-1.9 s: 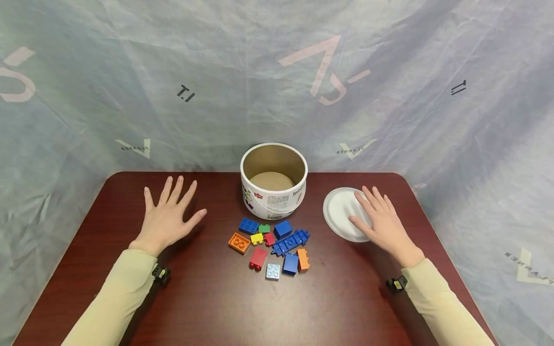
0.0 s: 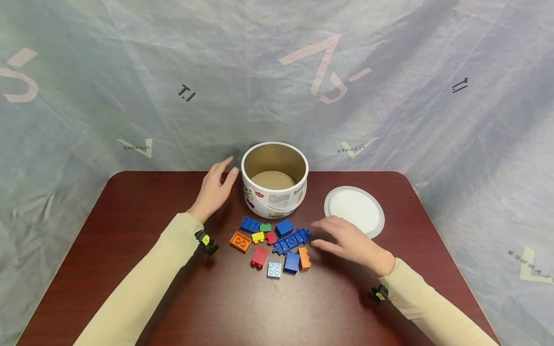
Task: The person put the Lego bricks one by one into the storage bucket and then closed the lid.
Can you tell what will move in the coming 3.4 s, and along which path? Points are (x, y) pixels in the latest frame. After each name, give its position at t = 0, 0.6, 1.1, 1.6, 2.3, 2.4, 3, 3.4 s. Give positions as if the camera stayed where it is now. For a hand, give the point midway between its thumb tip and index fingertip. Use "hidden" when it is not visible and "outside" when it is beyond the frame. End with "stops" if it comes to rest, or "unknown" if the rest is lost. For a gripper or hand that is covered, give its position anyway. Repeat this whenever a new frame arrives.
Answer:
orange Lego brick: (304, 258) (304, 258) (305, 257) (306, 254) (311, 226) (311, 219) (306, 180) (297, 167)
left hand: (235, 164) (244, 159) (245, 159) (244, 160) (246, 159) (246, 161) stops
right hand: (312, 236) (304, 260) (305, 260) (307, 256) (314, 226) (314, 220) (311, 182) (302, 167)

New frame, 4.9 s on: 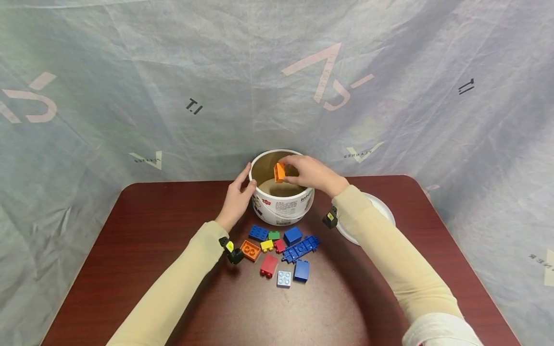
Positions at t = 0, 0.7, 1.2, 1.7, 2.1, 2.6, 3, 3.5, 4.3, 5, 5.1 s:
orange Lego brick: (279, 172) (280, 193) stops
blue square Lego brick: (301, 271) (301, 271) (301, 271) (301, 271) (301, 271) (301, 271) (301, 271) (301, 271) (304, 272) (310, 242) (309, 234)
right hand: (282, 172) (283, 171) (293, 173) (311, 186) (320, 205) (315, 234) (308, 255) (304, 272) (305, 272) (313, 245) (313, 236)

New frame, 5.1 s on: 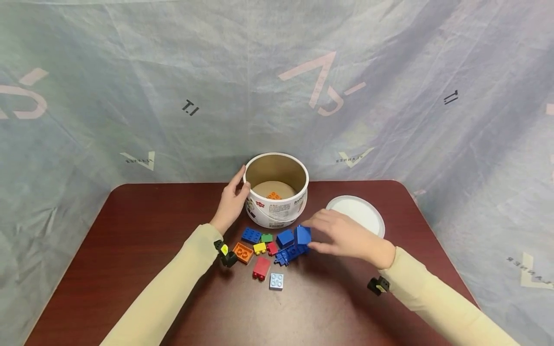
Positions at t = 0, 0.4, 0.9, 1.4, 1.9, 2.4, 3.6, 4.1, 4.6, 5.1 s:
blue square Lego brick: (303, 235) (300, 213) (297, 185) (294, 181) (294, 179) (283, 178) (290, 190) stops
right hand: (306, 238) (304, 215) (300, 187) (296, 182) (296, 179) (284, 178) (279, 180) (292, 183) (303, 200) (299, 223)

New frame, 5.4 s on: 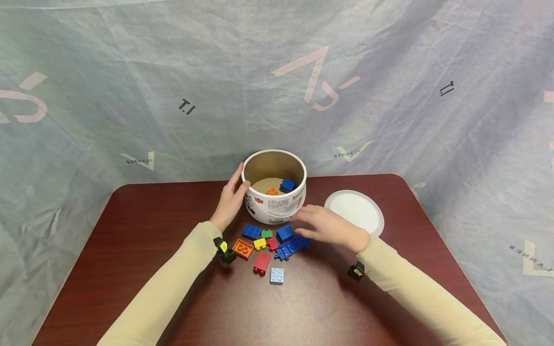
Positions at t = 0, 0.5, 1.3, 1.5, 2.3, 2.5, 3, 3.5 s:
blue square Lego brick: (285, 234) (285, 234) (286, 234) (287, 235) (290, 232) (290, 229) (291, 218) (288, 201)
right hand: (292, 227) (289, 232) (289, 233) (290, 234) (294, 231) (294, 229) (294, 219) (294, 201)

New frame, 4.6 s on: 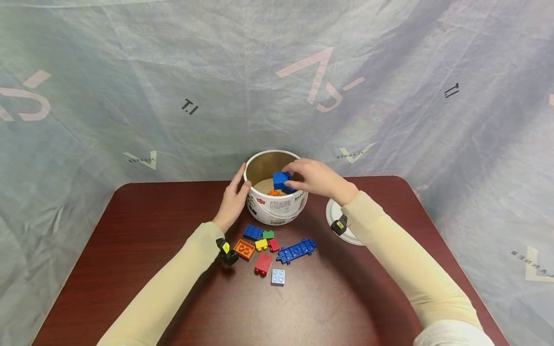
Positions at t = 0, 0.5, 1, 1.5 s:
blue square Lego brick: (280, 181) (276, 186) (272, 187) (275, 192)

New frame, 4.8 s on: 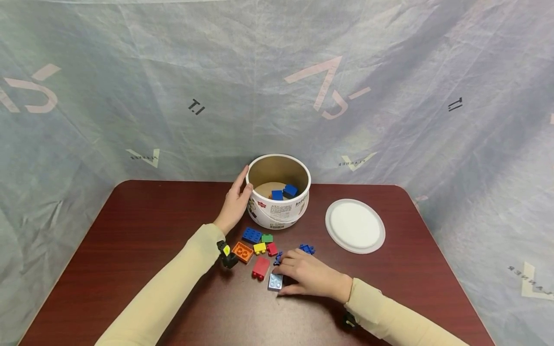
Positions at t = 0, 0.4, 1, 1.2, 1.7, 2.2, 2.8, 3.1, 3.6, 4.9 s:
light blue Lego brick: (275, 282) (276, 281) (277, 274) (279, 263) (284, 234) (287, 210) (283, 194) (282, 186) (282, 178) (280, 170)
right hand: (275, 285) (277, 283) (280, 274) (282, 265) (288, 236) (291, 212) (287, 196) (286, 188) (285, 180) (283, 170)

